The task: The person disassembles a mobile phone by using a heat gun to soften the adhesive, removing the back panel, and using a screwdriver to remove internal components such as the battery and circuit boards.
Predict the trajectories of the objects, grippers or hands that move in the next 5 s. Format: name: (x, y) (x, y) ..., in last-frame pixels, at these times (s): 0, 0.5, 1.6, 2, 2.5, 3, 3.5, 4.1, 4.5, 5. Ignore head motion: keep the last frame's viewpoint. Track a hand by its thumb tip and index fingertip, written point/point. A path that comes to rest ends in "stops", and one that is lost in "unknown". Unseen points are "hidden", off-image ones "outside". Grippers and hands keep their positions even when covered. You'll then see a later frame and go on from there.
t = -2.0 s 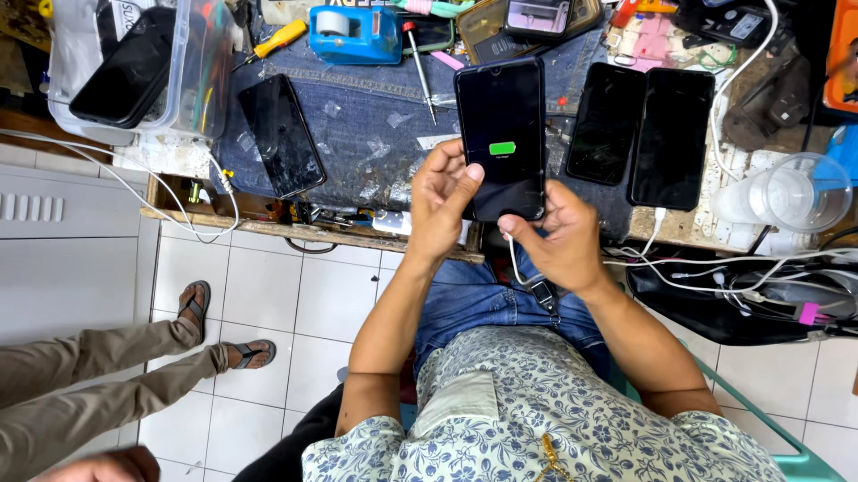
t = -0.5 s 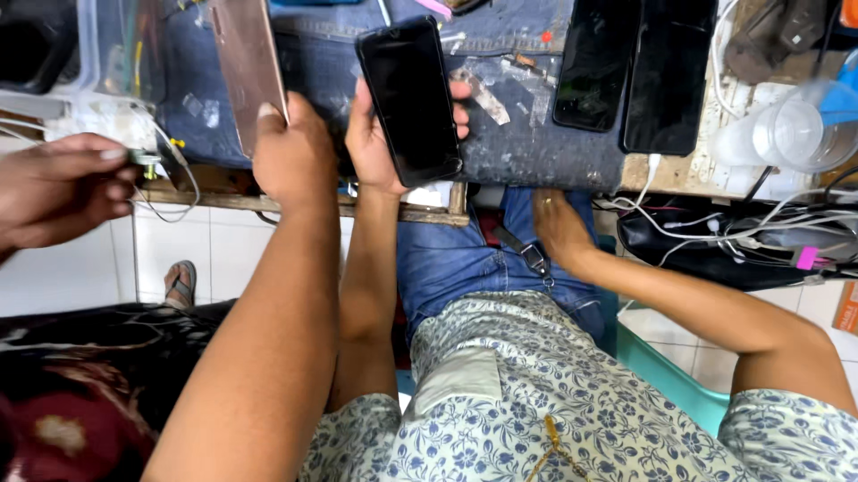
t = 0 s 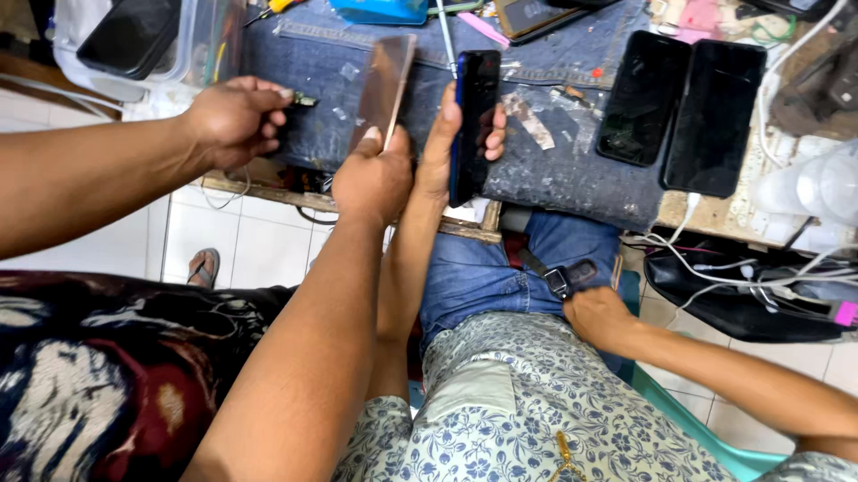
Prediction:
blue smartphone with black screen: (473, 127) (569, 286) (511, 191) (517, 143) (508, 154) (501, 153) (504, 148) (513, 147) stops
left hand: (401, 131)/(385, 140) (424, 186)/(425, 175) (493, 179)/(557, 151) (544, 125)/(534, 92) (534, 146)/(514, 102) (526, 142)/(505, 103) (534, 143)/(503, 103) (539, 143)/(500, 107) (536, 141)/(498, 108) (541, 137)/(518, 100)
right hand: (575, 316)/(575, 314) (728, 239)/(714, 229) (554, 281)/(539, 289) (712, 338)/(692, 338) (566, 115)/(560, 106) (564, 80)/(565, 65) (540, 86)/(548, 77) (543, 100)/(547, 90) (543, 101)/(545, 92) (568, 270)/(575, 246)

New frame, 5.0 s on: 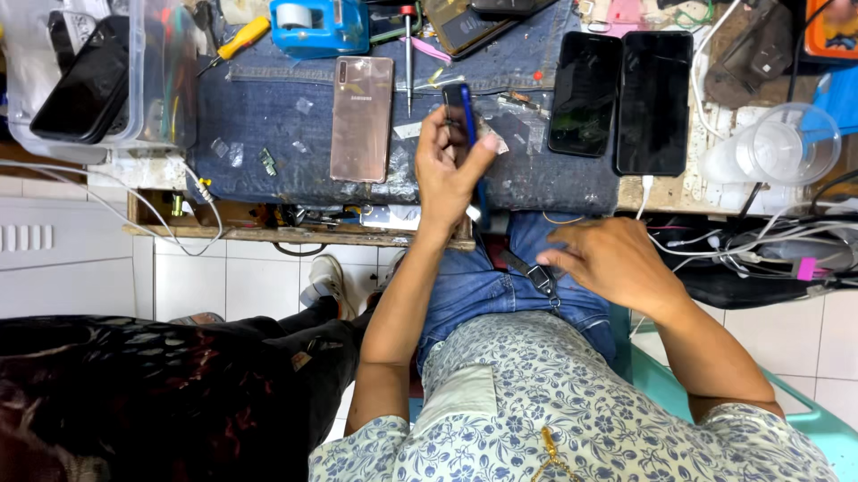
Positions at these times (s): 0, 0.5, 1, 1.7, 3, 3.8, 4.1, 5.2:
blue smartphone with black screen: (468, 147) (509, 125) (505, 131) (514, 137) (430, 132) (435, 136) (442, 136) (555, 126)
small SIM card tray: hidden hidden hidden (463, 118) hidden hidden hidden (470, 140)
left hand: (491, 138)/(465, 105) (454, 105)/(459, 85) (456, 111)/(453, 91) (454, 113)/(464, 103) (462, 136)/(396, 66) (473, 145)/(398, 73) (479, 151)/(406, 83) (579, 165)/(537, 62)
right hand: (539, 262)/(543, 238) (496, 187)/(544, 99) (489, 191)/(537, 101) (498, 195)/(547, 113) (470, 191)/(460, 151) (477, 199)/(468, 158) (476, 194)/(473, 160) (598, 111)/(599, 101)

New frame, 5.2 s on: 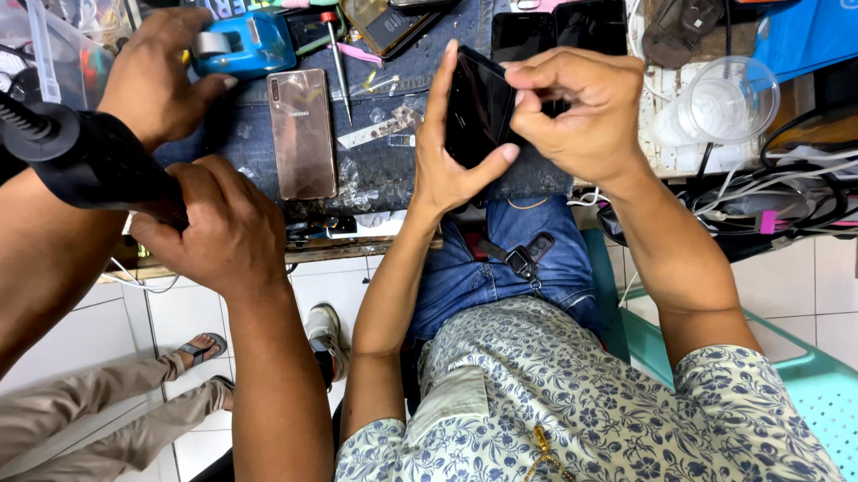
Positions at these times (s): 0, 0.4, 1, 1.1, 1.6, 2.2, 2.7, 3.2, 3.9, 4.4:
blue smartphone with black screen: (480, 114) (478, 138) (502, 166) (505, 159) (431, 103) (443, 99) (471, 117) (484, 115) (499, 155) (520, 213)
left hand: (513, 149)/(448, 51) (507, 163)/(451, 72) (513, 190)/(501, 108) (516, 188)/(513, 89) (472, 132)/(417, 69) (483, 128)/(387, 51) (484, 150)/(426, 46) (500, 167)/(449, 52) (498, 210)/(496, 114) (506, 262)/(502, 197)
right hand: (519, 92)/(516, 81) (531, 148)/(532, 132) (537, 162)/(520, 134) (542, 149)/(535, 126) (503, 178)/(504, 165) (506, 178)/(507, 153) (507, 148)/(516, 28) (538, 81)/(536, 70) (544, 154)/(503, 101) (566, 171)/(556, 163)

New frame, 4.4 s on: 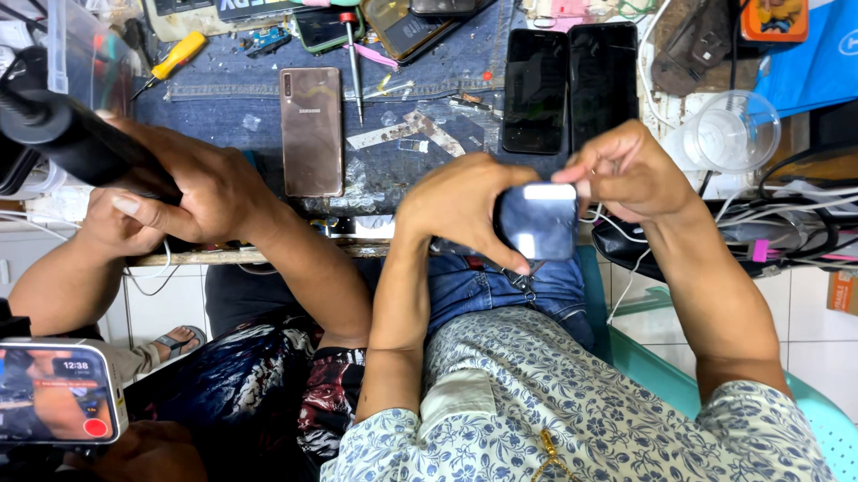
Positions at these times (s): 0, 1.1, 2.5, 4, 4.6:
blue smartphone with black screen: (538, 222) (492, 117) (528, 117) (541, 101) (546, 101)
left hand: (522, 269)/(522, 205) (497, 115)/(486, 85) (520, 147)/(514, 66) (526, 151)/(497, 39) (527, 147)/(497, 37)
right hand: (585, 186)/(575, 177) (482, 199)/(535, 98) (528, 183)/(543, 80) (551, 164)/(543, 78) (561, 157)/(545, 74)

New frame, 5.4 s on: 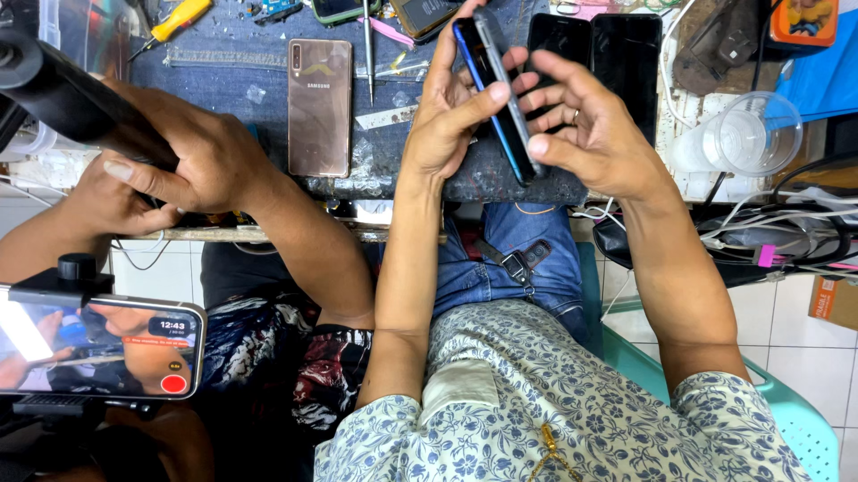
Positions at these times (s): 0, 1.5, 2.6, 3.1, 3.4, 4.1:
blue smartphone with black screen: (503, 96) (533, 72) (533, 80) (523, 78) (516, 83) (498, 76)
left hand: (502, 95)/(471, 4) (530, 150)/(495, 23) (516, 164)/(496, 32) (525, 156)/(491, 33) (511, 92)/(489, 37) (448, 70)/(525, 48)
right hand: (536, 149)/(528, 71) (539, 141)/(548, 91) (538, 126)/(551, 83) (538, 123)/(545, 75) (539, 122)/(541, 62) (497, 164)/(531, 83)

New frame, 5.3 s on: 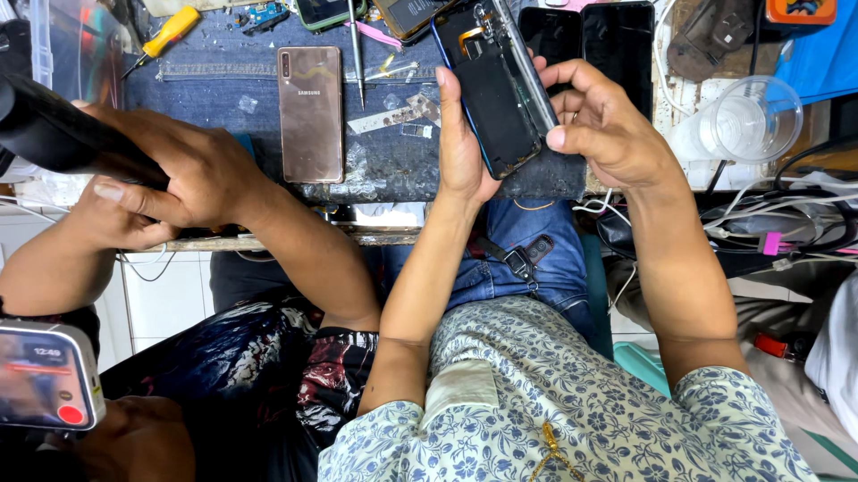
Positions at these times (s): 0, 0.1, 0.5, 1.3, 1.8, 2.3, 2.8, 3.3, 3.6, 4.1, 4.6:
blue smartphone with black screen: (523, 70) (525, 70) (534, 76) (519, 73) (516, 72) (516, 74) (494, 69) (482, 70) (468, 68) (420, 52) (393, 53)
blue phone back cover: (487, 96) (486, 97) (483, 99) (479, 98) (464, 101) (460, 97) (475, 134) (475, 134) (475, 134) (429, 116) (384, 119)
left hand: (435, 73)/(523, 56) (433, 73)/(524, 53) (440, 73)/(507, 68) (472, 90)/(435, 31) (486, 83)/(481, 57) (480, 89)/(483, 73) (471, 56)/(485, 74) (479, 58)/(479, 72) (475, 60)/(477, 65) (402, 26)/(405, 76) (357, 21)/(374, 41)
right hand: (553, 140)/(538, 84) (558, 138)/(538, 83) (568, 130)/(539, 82) (551, 130)/(529, 82) (552, 127)/(531, 78) (549, 129)/(527, 78) (527, 136)/(521, 75) (512, 141)/(518, 120) (519, 152)/(515, 142) (494, 130)/(507, 120) (464, 113)/(467, 90)

